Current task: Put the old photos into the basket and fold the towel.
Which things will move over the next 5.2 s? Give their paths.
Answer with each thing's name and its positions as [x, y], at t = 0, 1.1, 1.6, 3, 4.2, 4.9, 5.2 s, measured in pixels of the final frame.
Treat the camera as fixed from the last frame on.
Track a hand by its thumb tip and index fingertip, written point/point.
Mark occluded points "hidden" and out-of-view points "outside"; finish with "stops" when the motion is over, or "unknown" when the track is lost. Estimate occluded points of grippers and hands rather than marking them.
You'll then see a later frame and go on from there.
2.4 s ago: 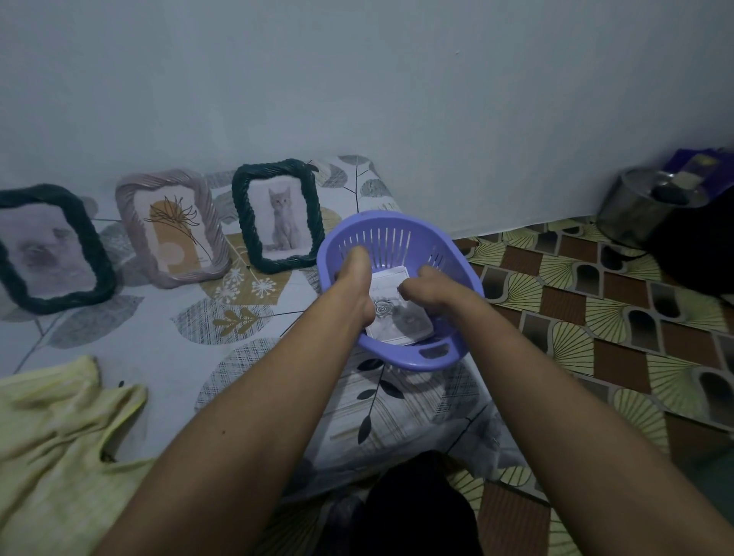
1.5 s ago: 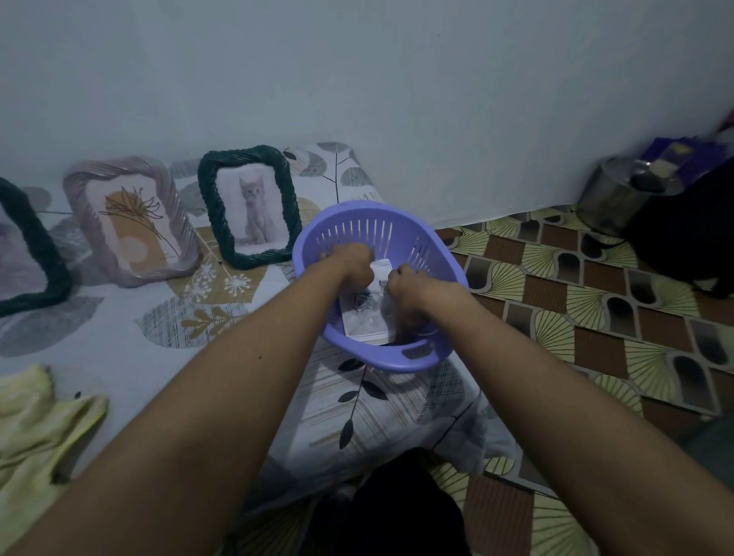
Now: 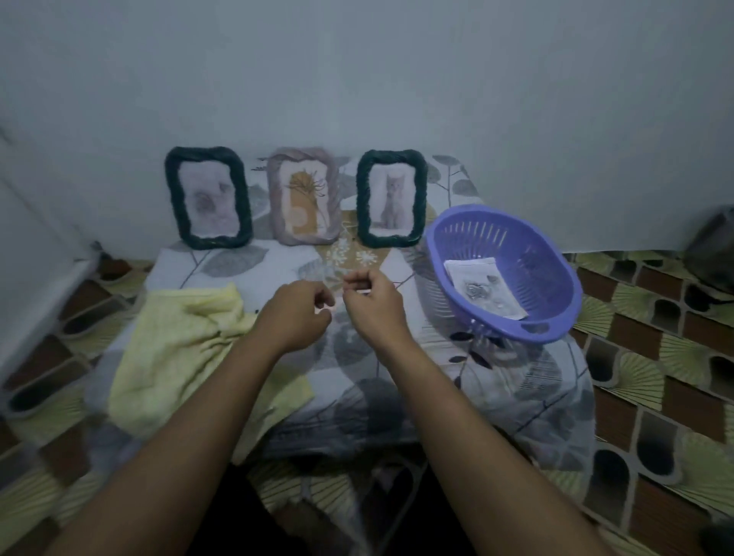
yellow checked towel: [189, 355] [276, 352] [308, 322] [298, 270] [282, 295] [287, 303] [269, 294]
left hand: [326, 309]/[332, 302] [237, 269]/[224, 248] [200, 287]/[200, 317] [171, 245]/[168, 222] [171, 236]/[167, 235] [267, 248]/[266, 223] [229, 231]/[249, 229]
right hand: [347, 289]/[344, 280] [293, 303]/[271, 303] [347, 243]/[325, 250] [380, 233]/[388, 216] [337, 225]/[339, 228] [321, 216]/[289, 214] [311, 264]/[287, 234]

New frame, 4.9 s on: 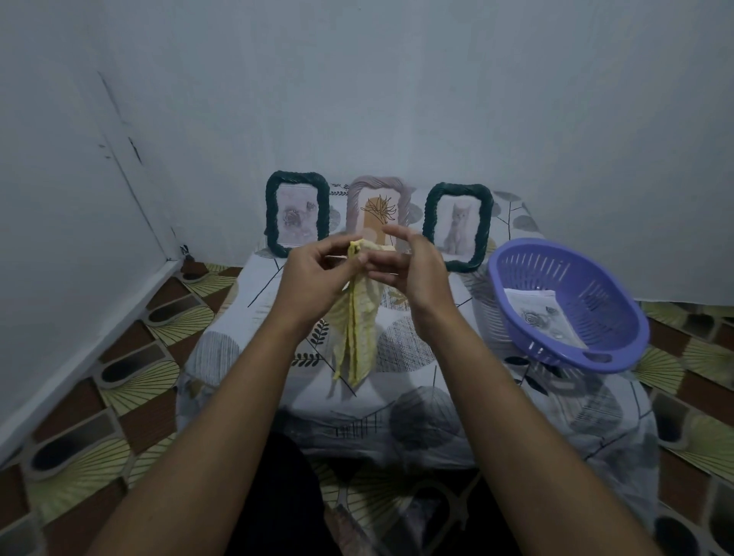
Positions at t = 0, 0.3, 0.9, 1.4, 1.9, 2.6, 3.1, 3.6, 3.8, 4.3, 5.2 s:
yellow checked towel: [357, 310] [342, 300] [325, 292] [344, 299] [366, 272] [368, 332] [368, 333] [372, 340] stops
left hand: [363, 255]/[364, 235] [335, 239]/[352, 238] [301, 224]/[319, 221] [314, 238]/[316, 220] [334, 232]/[331, 230] [343, 352]/[336, 356] [352, 372]/[351, 352] [352, 365]/[339, 365] [351, 372]/[351, 362] [360, 373]/[360, 368] [361, 336]/[363, 328]
right hand: [410, 233]/[382, 229] [396, 272]/[378, 246] [373, 284]/[372, 270] [398, 259]/[404, 262] [406, 240]/[405, 231] [403, 353]/[402, 350] [391, 357]/[388, 347] [407, 313]/[398, 307] [391, 317]/[388, 301] [396, 295]/[389, 296] [400, 296]/[385, 296]

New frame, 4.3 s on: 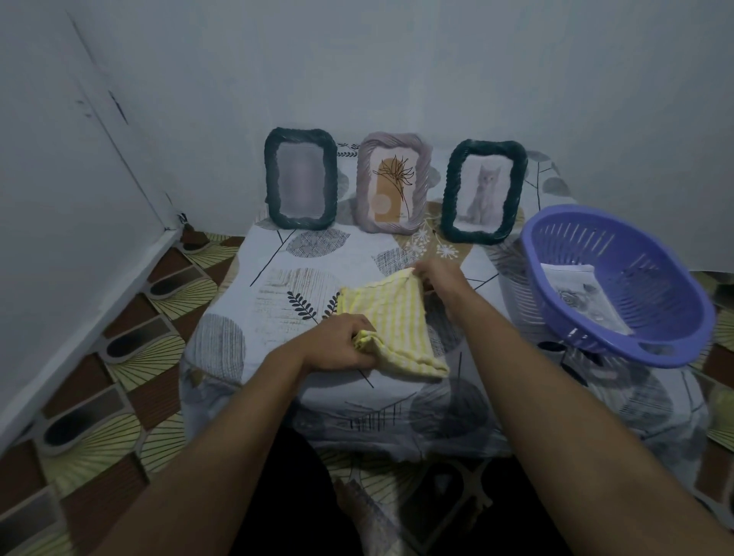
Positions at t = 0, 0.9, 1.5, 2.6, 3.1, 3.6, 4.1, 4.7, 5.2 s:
yellow checked towel: [393, 322] [392, 320] [377, 306] [382, 299] [388, 301] [383, 297] [344, 304] [266, 301] [275, 297]
left hand: [378, 363]/[377, 356] [379, 324]/[379, 310] [347, 283]/[362, 306] [347, 282]/[331, 281] [386, 302]/[384, 275] [388, 303]/[371, 269] [324, 282]/[334, 266] [245, 280]/[250, 278] [268, 280]/[271, 265]
right hand: [415, 272]/[408, 273] [420, 275]/[403, 275] [409, 317]/[412, 317] [417, 292]/[429, 286] [416, 283]/[431, 280] [403, 279]/[414, 278] [349, 269]/[348, 261] [343, 300]/[345, 287] [339, 304]/[346, 285]

